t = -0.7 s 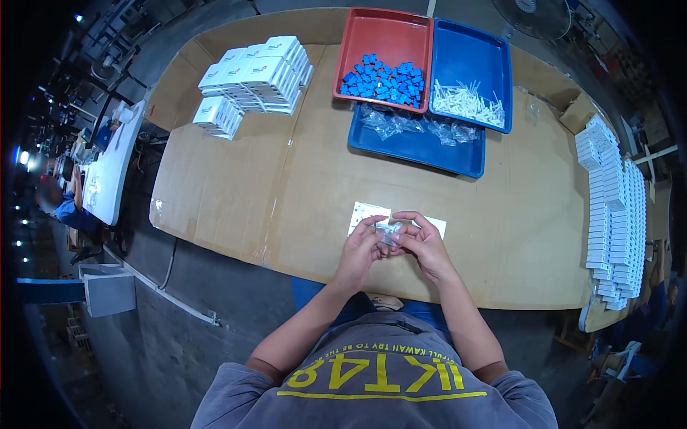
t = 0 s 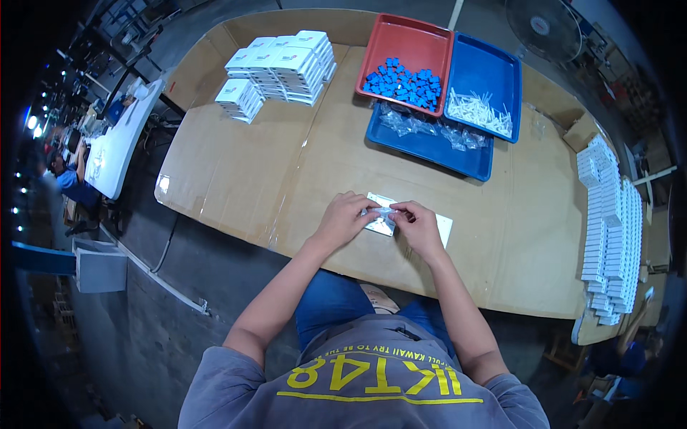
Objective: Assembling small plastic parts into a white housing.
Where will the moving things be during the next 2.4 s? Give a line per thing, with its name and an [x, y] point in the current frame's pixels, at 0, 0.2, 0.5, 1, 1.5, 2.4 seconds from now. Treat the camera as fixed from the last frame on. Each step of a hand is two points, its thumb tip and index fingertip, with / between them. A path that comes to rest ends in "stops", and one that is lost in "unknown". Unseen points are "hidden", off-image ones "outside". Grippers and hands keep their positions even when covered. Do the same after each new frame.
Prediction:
left hand: [377, 217]/[376, 209] [373, 214]/[373, 209] [369, 222]/[374, 216] [371, 238]/[375, 224] [371, 238]/[374, 224] [374, 241]/[374, 204]
right hand: [391, 216]/[390, 208] [390, 220]/[393, 216] [391, 225]/[393, 221] [395, 232]/[397, 229] [392, 231]/[396, 232] [399, 71]/[402, 58]

